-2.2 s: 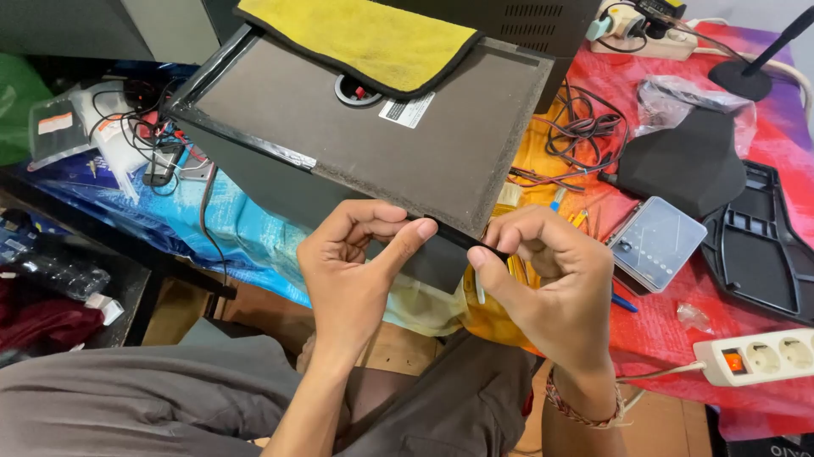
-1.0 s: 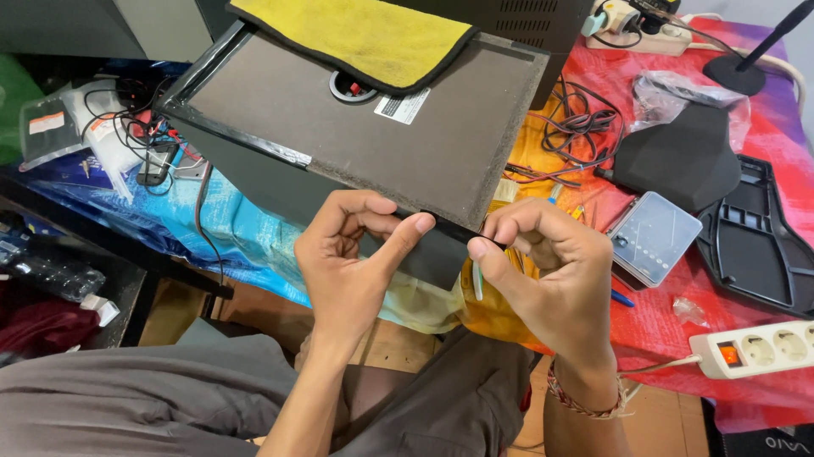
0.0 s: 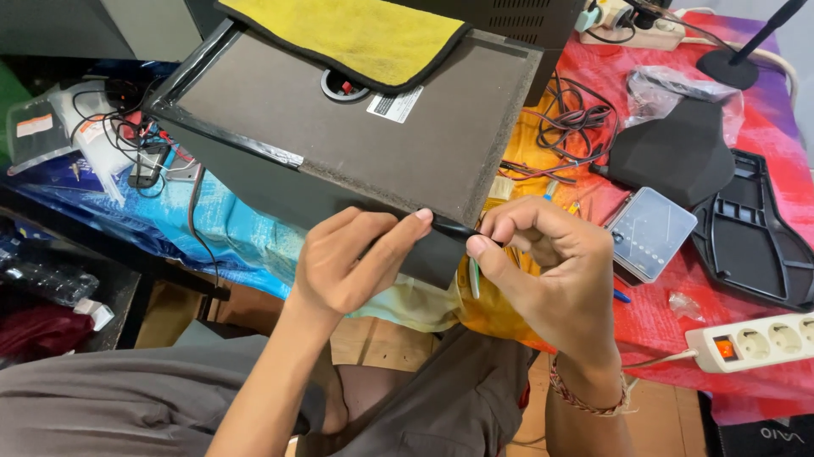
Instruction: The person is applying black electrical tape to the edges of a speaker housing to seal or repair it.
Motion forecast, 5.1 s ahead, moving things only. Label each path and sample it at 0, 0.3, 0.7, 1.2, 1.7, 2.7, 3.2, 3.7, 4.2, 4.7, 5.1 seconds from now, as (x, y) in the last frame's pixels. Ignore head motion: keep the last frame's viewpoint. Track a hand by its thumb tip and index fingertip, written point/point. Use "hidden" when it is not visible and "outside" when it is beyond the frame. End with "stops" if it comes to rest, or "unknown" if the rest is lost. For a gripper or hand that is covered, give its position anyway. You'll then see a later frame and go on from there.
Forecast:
left hand: (420, 227)/(423, 215) (419, 223)/(416, 202) (430, 235)/(435, 219) (442, 235)/(460, 222) (466, 244)/(476, 231) (474, 244)/(463, 236) (479, 243)/(464, 235) (478, 239)/(466, 235) (457, 242)/(454, 232) stops
right hand: (473, 241)/(497, 249) (476, 240)/(499, 246) (477, 243)/(499, 246) (490, 242)/(501, 246) (494, 243)/(502, 244) (493, 223)/(504, 233) (488, 214)/(501, 225) (478, 220)/(504, 204) (472, 239)/(511, 181) (494, 220)/(493, 213) (490, 216)/(491, 209)

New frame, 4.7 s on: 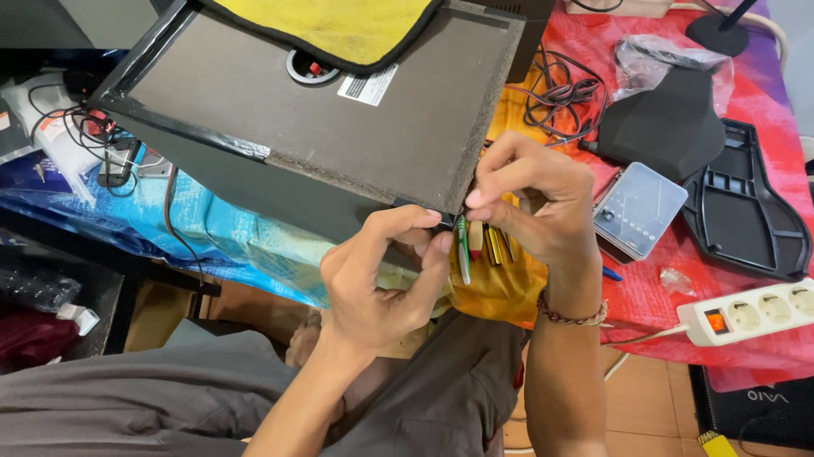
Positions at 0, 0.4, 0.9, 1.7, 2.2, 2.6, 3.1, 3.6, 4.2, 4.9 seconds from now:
strip of black electrical tape: (439, 216) (443, 216) (440, 217) (434, 214) (431, 212) (434, 214) (426, 208) (430, 208) (399, 215) (399, 215)
left hand: (436, 233)/(432, 221) (442, 232)/(432, 222) (455, 222)/(430, 221) (447, 237)/(449, 218) (429, 240)/(454, 222) (418, 249)/(433, 219) (411, 259)/(407, 212) (439, 254)/(443, 215) (419, 245)/(400, 211) (385, 211)/(382, 192)
right hand: (475, 208)/(473, 200) (470, 203)/(472, 195) (467, 196)/(477, 172) (471, 223)/(468, 208) (458, 225)/(462, 210) (448, 227)/(465, 205) (455, 222)/(456, 195) (469, 215)/(484, 183) (460, 258)/(462, 205) (444, 220)/(455, 210)

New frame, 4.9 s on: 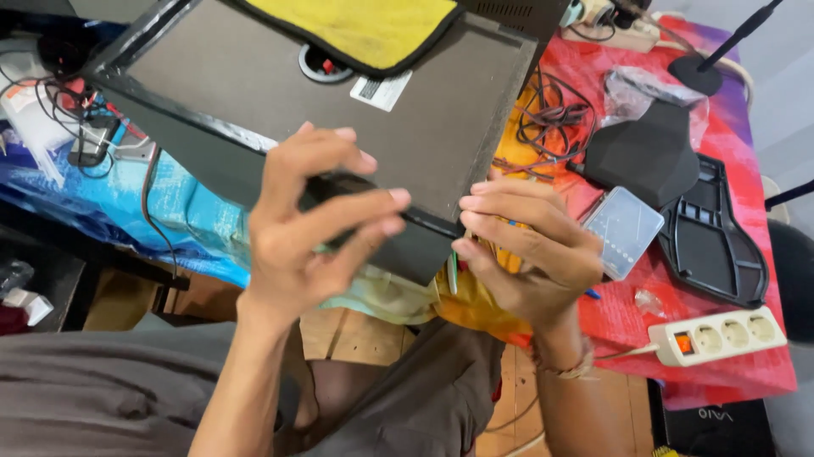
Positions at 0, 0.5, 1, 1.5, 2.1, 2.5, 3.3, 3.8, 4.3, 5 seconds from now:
dark speaker housing with brown back panel: (324, 117) (324, 117) (324, 117) (326, 128) (346, 109) (348, 114) (340, 121) (369, 114) (296, 108) (290, 137)
left hand: (399, 218)/(400, 200) (383, 222)/(394, 205) (435, 272)/(433, 234) (332, 244)/(212, 174) (207, 147)/(216, 112) (239, 196)/(257, 166) (218, 239)/(250, 174) (209, 223)/(249, 171) (140, 188)/(129, 163) (114, 207)/(130, 194)
right hand: (456, 232)/(469, 223) (441, 256)/(468, 228) (428, 312)/(459, 248) (534, 121)/(558, 91) (482, 174)/(475, 185) (482, 251)/(462, 224) (466, 229)/(481, 185) (487, 233)/(469, 211) (408, 237)/(452, 171) (419, 235)/(413, 233)

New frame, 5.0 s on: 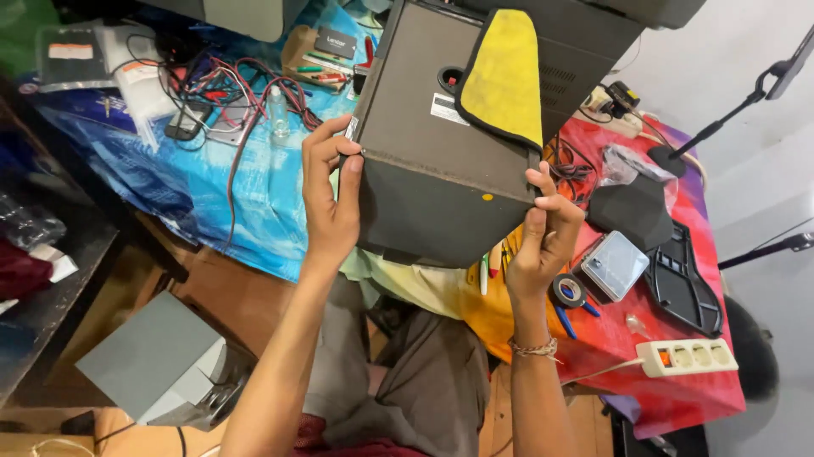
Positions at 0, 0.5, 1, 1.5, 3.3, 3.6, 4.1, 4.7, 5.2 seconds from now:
roll of black electrical tape: (567, 291) (567, 291) (567, 291) (567, 291) (567, 291) (570, 290) (574, 288) (552, 297) (458, 279)
left hand: (350, 154)/(356, 149) (349, 161)/(354, 149) (357, 158)/(365, 153) (427, 204)/(424, 177) unknown
right hand: (544, 204)/(538, 203) (548, 206)/(540, 200) (546, 208)/(539, 200) (542, 205)/(542, 195) (557, 215)/(551, 204) (587, 258)/(582, 262) (569, 302)/(576, 294) (560, 318)/(560, 296) (474, 307)/(471, 286)

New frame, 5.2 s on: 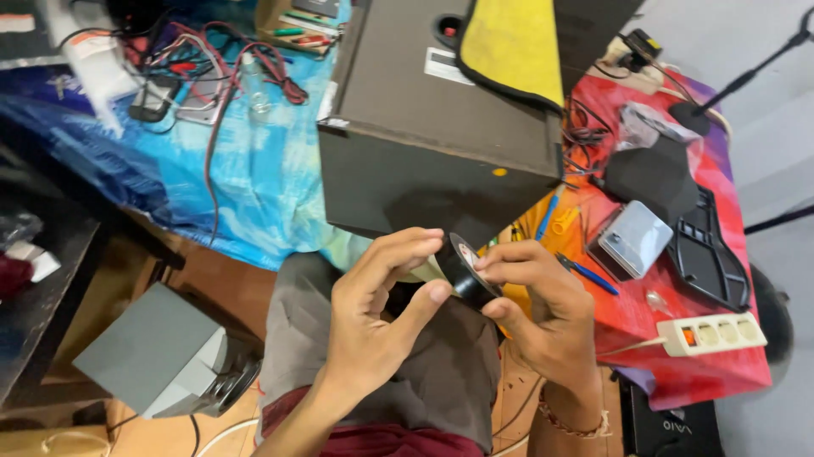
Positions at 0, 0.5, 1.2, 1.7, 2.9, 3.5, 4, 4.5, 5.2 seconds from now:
roll of black electrical tape: (467, 269) (439, 265) (413, 274) (392, 270) (153, 286) (177, 287) (201, 272) (199, 272) (214, 270)
dark grey speaker box: (163, 353) (163, 353) (163, 353) (163, 353) (153, 344) (192, 358) (184, 339) (187, 337) (203, 326)
left hand: (445, 284)/(441, 247) (417, 276)/(413, 267) (366, 244)/(384, 251) (357, 241)/(362, 239) (126, 349)/(83, 378) (133, 364)/(138, 392) (104, 366)/(98, 380) (160, 381)/(139, 393) (174, 368)/(148, 378)
right hand: (488, 305)/(483, 277) (455, 302)/(459, 277) (385, 312)/(432, 295) (379, 292)/(430, 296) (137, 293)/(187, 277) (166, 309)/(189, 300) (201, 291)/(210, 282) (191, 289)/(218, 282) (201, 271)/(238, 270)

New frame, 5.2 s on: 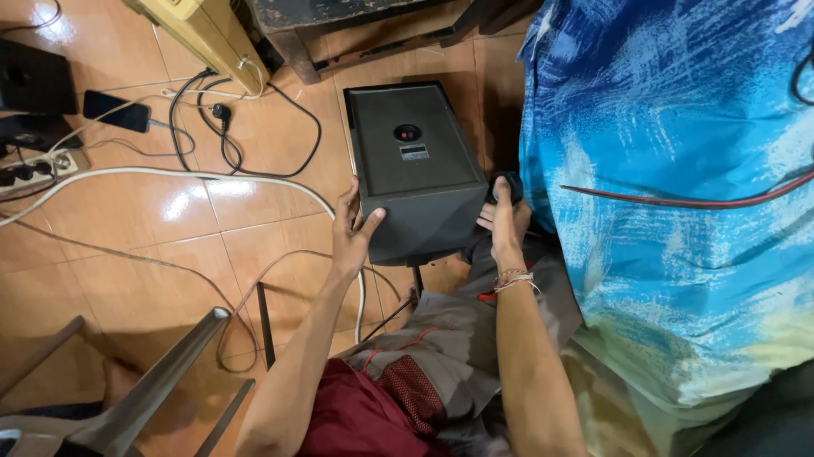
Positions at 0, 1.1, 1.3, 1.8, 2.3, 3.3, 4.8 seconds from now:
roll of black electrical tape: (505, 188) (471, 151) (526, 185) outside outside outside outside
dark grey speaker box: (417, 171) (414, 142) (411, 144) (411, 144) (411, 144) hidden hidden
left hand: (381, 209)/(357, 181) (408, 149)/(385, 106) (466, 162)/(465, 139) outside outside outside outside
right hand: (499, 173)/(502, 192) (456, 157)/(463, 160) (516, 206)/(521, 198) outside outside outside outside

